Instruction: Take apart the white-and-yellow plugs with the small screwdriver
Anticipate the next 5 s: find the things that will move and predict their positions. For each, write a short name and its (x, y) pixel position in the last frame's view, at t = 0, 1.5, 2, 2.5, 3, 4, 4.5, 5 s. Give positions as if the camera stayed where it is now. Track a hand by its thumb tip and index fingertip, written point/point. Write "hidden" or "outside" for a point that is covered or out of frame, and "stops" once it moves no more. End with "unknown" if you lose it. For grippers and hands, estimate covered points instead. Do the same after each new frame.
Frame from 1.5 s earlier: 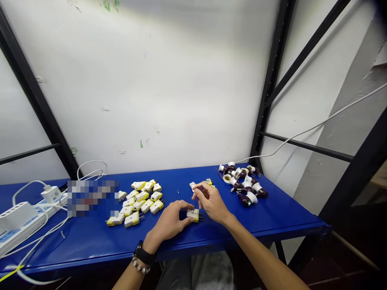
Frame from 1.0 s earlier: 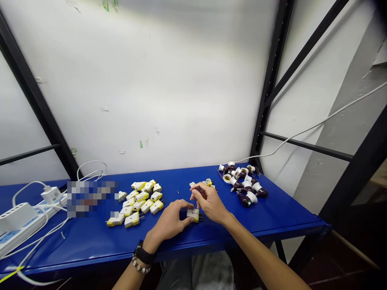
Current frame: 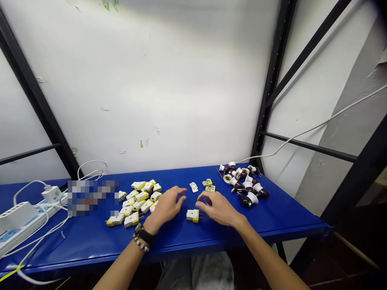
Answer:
small screwdriver: (206, 201) (225, 193) (216, 195) (202, 200) (204, 199) (200, 196) stops
white-and-yellow plug: (154, 207) (157, 205) (184, 219) (198, 219) stops
left hand: (184, 197)/(186, 191) (157, 210)/(164, 202) (184, 224)/(190, 209) (199, 224)/(204, 215) (197, 208)/(203, 212) (201, 205)/(200, 204) (200, 204)/(204, 206) (202, 207)/(200, 208)
right hand: (196, 203)/(199, 205) (220, 188)/(216, 188) (211, 189)/(206, 191) (196, 197)/(194, 201) (195, 195)/(196, 194) (194, 188)/(189, 185) (195, 190)/(189, 184) (195, 192)/(190, 186)

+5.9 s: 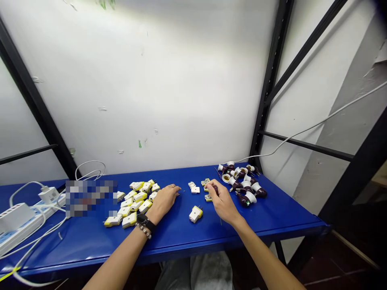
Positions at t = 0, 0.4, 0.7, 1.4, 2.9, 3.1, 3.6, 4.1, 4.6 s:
small screwdriver: (216, 192) (214, 197) (214, 197) (208, 215) (231, 193) (224, 190) (202, 200) (199, 200) (195, 200)
white-and-yellow plug: (196, 214) (196, 214) (196, 214) (198, 215) (212, 204) (212, 204) hidden hidden hidden
white-and-yellow plug: (153, 196) (153, 196) (153, 196) (153, 196) (154, 195) (172, 208) (193, 219) stops
left hand: (176, 193)/(181, 190) (185, 194)/(186, 186) (186, 190)/(186, 192) (199, 220)/(199, 215) (153, 194)/(153, 193) (171, 210)/(172, 204) (192, 222)/(196, 215) (194, 211)/(201, 210) (195, 209)/(198, 214)
right hand: (208, 183)/(205, 191) (206, 189)/(203, 198) (206, 191)/(204, 199) (200, 223)/(204, 217) (223, 189)/(221, 189) (222, 188)/(219, 188) (198, 196)/(197, 199) (194, 196)/(192, 202) (193, 194)/(188, 197)

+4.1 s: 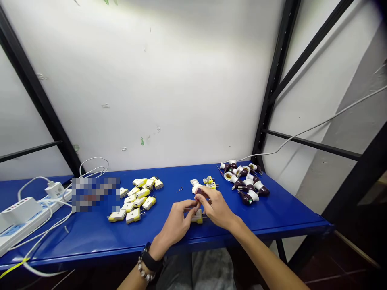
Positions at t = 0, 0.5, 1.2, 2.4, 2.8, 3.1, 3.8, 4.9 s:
left hand: (197, 208)/(203, 207) (198, 207)/(200, 212) (195, 206)/(198, 212) (200, 207)/(202, 208) (200, 207)/(204, 208) (199, 206)/(203, 208) (195, 222)/(196, 211) (198, 208)/(199, 208)
right hand: (197, 194)/(195, 199) (196, 191)/(190, 194) (195, 189)/(186, 191) (196, 187)/(188, 188) (195, 188)/(189, 188) (193, 190)/(189, 184) (197, 189)/(195, 194) (194, 191)/(194, 196)

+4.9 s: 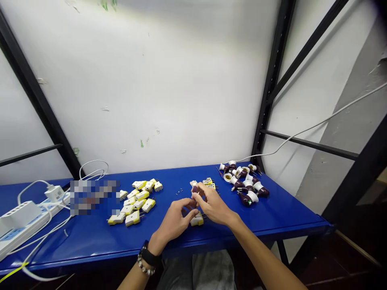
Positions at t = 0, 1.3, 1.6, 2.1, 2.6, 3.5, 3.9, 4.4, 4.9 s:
small screwdriver: (200, 196) (205, 215) (205, 218) (216, 214) (226, 209) (216, 197) (202, 200) (198, 199) (197, 199)
white-and-yellow plug: (197, 219) (196, 219) (199, 221) (208, 213) (216, 210) (212, 211) stops
white-and-yellow plug: (148, 205) (148, 205) (148, 205) (148, 205) (148, 205) (175, 215) (194, 218) stops
left hand: (197, 209)/(199, 210) (186, 210)/(188, 200) (194, 221)/(197, 218) (203, 212)/(204, 209) (188, 197)/(191, 192) (172, 219)/(176, 211) (191, 223)/(196, 215) (192, 207)/(197, 214) (194, 208)/(196, 214)
right hand: (193, 193)/(193, 198) (198, 228)/(196, 210) (198, 228)/(198, 217) (210, 221)/(211, 212) (217, 211)/(216, 204) (207, 194)/(207, 195) (195, 197)/(195, 200) (193, 195)/(192, 201) (192, 196)/(187, 198)

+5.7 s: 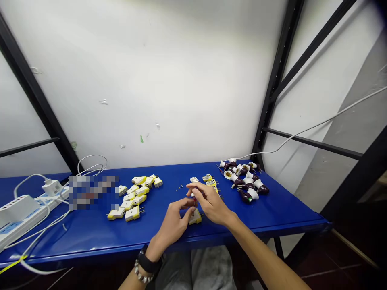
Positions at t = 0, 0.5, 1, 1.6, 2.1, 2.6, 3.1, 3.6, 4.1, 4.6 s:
small screwdriver: (197, 197) (199, 196) (201, 195) (199, 198) (202, 198) (203, 195) (214, 186) (206, 217) (218, 214) (226, 211)
white-and-yellow plug: (195, 217) (195, 218) (194, 218) (194, 218) (196, 220) (194, 218) (194, 219) (194, 218) (208, 214) (210, 217)
left hand: (195, 207)/(200, 205) (196, 209)/(195, 212) (199, 227)/(195, 207) (192, 225)/(193, 215) (197, 212)/(196, 216) (196, 221)/(195, 206) (184, 197)/(187, 196) (187, 208)/(189, 201) (194, 198)/(196, 196) (153, 207)/(155, 197)
right hand: (192, 188)/(185, 188) (188, 195)/(189, 187) (195, 191)/(193, 193) (194, 195)/(192, 198) (192, 192)/(188, 196) (196, 189)/(191, 188) (217, 179)/(212, 178) (197, 228)/(195, 209) (211, 221)/(209, 209) (219, 204)/(215, 214)

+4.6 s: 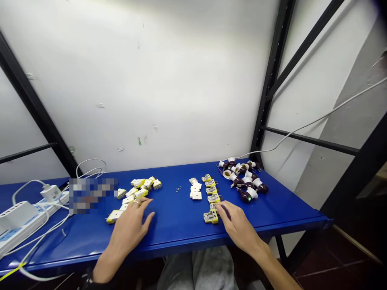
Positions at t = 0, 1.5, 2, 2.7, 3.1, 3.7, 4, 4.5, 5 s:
small screwdriver: (226, 211) (195, 198) (199, 197) (197, 195) (196, 196) (200, 193) (212, 185) (203, 220) (212, 209)
white-and-yellow plug: hidden (194, 216) (194, 217) (195, 217) (194, 217) (194, 216) (193, 216) (193, 216) (201, 205)
left hand: (153, 209)/(154, 199) (191, 208)/(199, 207) (191, 208)/(197, 212) (195, 208)/(197, 209) (195, 207)/(197, 207) (191, 217)/(194, 210) (179, 198)/(182, 196) (190, 222)/(192, 212) (188, 206)/(190, 200)
right hand: (218, 204)/(214, 214) (191, 191)/(190, 197) (192, 192)/(188, 192) (192, 187)/(188, 189) (189, 189)/(183, 187) (195, 186)/(191, 185) (213, 177)/(208, 177) (200, 225)/(194, 211) (204, 212)/(203, 203)

